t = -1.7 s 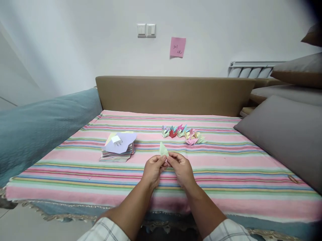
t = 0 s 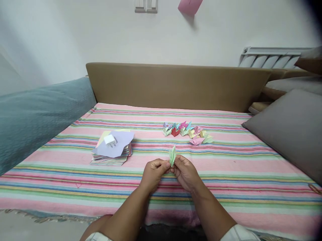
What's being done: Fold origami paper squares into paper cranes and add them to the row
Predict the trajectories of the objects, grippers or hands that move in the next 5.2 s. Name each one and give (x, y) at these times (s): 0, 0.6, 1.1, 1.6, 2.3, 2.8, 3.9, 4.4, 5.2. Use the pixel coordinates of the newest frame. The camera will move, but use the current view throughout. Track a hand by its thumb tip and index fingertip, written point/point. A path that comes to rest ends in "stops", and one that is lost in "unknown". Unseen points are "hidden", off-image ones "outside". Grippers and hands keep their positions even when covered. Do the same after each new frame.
light green paper crane: (173, 157) (170, 157) (171, 158) (174, 159) (172, 159) (172, 161) (171, 166) (167, 160) (168, 164)
left hand: (170, 163)/(171, 167) (171, 163)/(168, 167) (172, 164)/(167, 168) (174, 168)/(169, 161) (172, 163)/(168, 166) (175, 167)/(170, 169) (178, 171)/(169, 174) (172, 165)/(169, 166) (171, 169)/(172, 168)
right hand: (174, 157)/(172, 160) (172, 159)/(172, 161) (170, 164)/(171, 163) (174, 162)/(172, 164) (172, 163)/(173, 163) (172, 164)/(173, 163) (171, 162)/(172, 166) (171, 162)/(172, 166) (172, 167)/(172, 158)

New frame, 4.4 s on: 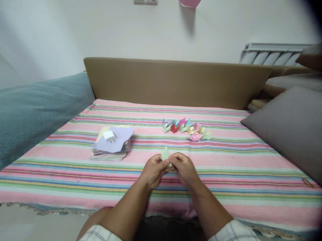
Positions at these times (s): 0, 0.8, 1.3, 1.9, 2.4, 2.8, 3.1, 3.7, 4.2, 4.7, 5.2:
light green paper crane: (166, 155) (167, 159) (168, 161) (167, 163) (168, 163) (169, 166) (168, 166) (166, 160) (164, 158) (163, 157) (161, 156)
left hand: (171, 160)/(168, 161) (170, 163)/(171, 163) (171, 166)/(170, 163) (171, 163)/(168, 167) (172, 163)/(169, 167) (173, 168)/(169, 171) (173, 167)/(169, 170) (170, 161)/(169, 161) (167, 159)/(166, 160) (167, 158)/(165, 160) (165, 155)/(164, 155)
right hand: (169, 157)/(170, 161) (170, 161)/(171, 153) (172, 161)/(169, 149) (171, 163)/(170, 154) (172, 164)/(174, 158) (174, 166)/(175, 165) (174, 164)/(173, 165) (171, 159)/(169, 161) (170, 159)/(166, 160) (170, 160)/(168, 160) (168, 161)/(166, 158)

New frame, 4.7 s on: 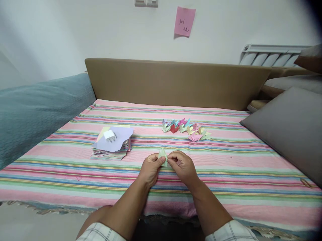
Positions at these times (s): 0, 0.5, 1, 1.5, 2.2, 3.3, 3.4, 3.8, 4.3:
light green paper crane: (163, 157) (160, 155) (161, 156) (163, 157) (161, 158) (162, 160) (161, 162) (165, 156) (169, 159)
left hand: (166, 157)/(164, 159) (164, 155)/(163, 155) (167, 157)/(164, 156) (169, 159)/(167, 158) (166, 157)/(164, 158) (162, 152)/(162, 154) (161, 153)/(160, 158) (169, 159)/(165, 158) (173, 167)/(161, 171)
right hand: (169, 159)/(167, 159) (167, 160)/(165, 157) (168, 159)/(168, 154) (170, 160)/(169, 154) (170, 159)/(169, 151) (163, 160)/(167, 167) (162, 162)/(166, 168) (168, 157)/(170, 163) (166, 159)/(168, 163)

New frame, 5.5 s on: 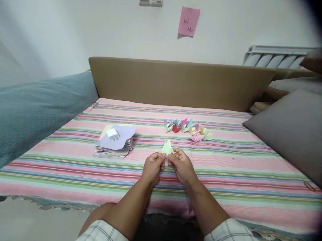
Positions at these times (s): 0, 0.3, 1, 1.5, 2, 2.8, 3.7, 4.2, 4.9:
light green paper crane: (168, 149) (167, 148) (168, 153) (170, 154) (166, 156) (168, 157) (166, 159) (167, 159) (165, 156)
left hand: (167, 153)/(164, 160) (167, 153)/(164, 160) (167, 155)/(165, 153) (168, 156)/(169, 160) (164, 152)/(165, 161) (167, 153)/(166, 158) (163, 153)/(164, 161) (164, 152)/(166, 161) (160, 149)/(168, 160)
right hand: (168, 154)/(170, 150) (168, 155)/(173, 150) (173, 153)/(167, 151) (172, 154)/(171, 158) (170, 155)/(171, 164) (170, 154)/(169, 156) (167, 157)/(167, 161) (169, 154)/(168, 161) (171, 151)/(170, 161)

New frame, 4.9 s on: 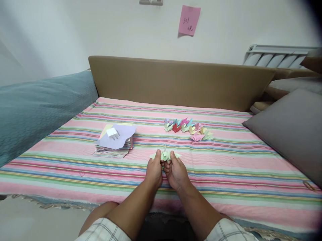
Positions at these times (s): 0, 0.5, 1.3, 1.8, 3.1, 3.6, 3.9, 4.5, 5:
light green paper crane: (166, 155) (167, 155) (168, 155) (166, 153) (170, 166) (173, 154) (170, 162) (166, 151) (169, 150)
left hand: (160, 149)/(168, 159) (162, 149)/(165, 159) (168, 152)/(167, 157) (159, 146)/(162, 151) (164, 152)/(166, 156) (160, 147)/(164, 154) (167, 153)/(164, 157) (165, 151)/(158, 152) (162, 147)/(159, 152)
right hand: (171, 150)/(171, 161) (173, 149)/(172, 157) (172, 149)/(172, 156) (175, 148)/(172, 155) (172, 160)/(171, 158) (178, 151)/(176, 154) (174, 157)/(174, 160) (167, 163)/(169, 160) (173, 154)/(171, 155)

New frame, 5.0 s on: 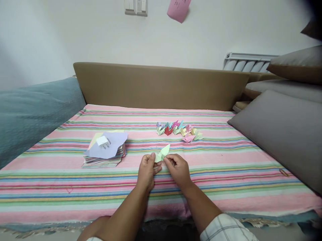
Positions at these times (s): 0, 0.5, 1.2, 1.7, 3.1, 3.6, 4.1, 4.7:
light green paper crane: (162, 155) (157, 155) (161, 174) (172, 137) (176, 136) stops
lavender paper square: (108, 145) (108, 145) (108, 145) (108, 145) (108, 145) (114, 145) (112, 139) (122, 141)
left hand: (155, 153)/(153, 158) (157, 153)/(153, 157) (160, 165)/(157, 165) (155, 155)/(152, 159) (158, 161)/(157, 165) (116, 160)/(107, 151) (102, 149)/(105, 148) unknown
right hand: (166, 159)/(164, 159) (162, 159)/(161, 159) (164, 169)/(165, 167) (173, 140)/(172, 143) unknown

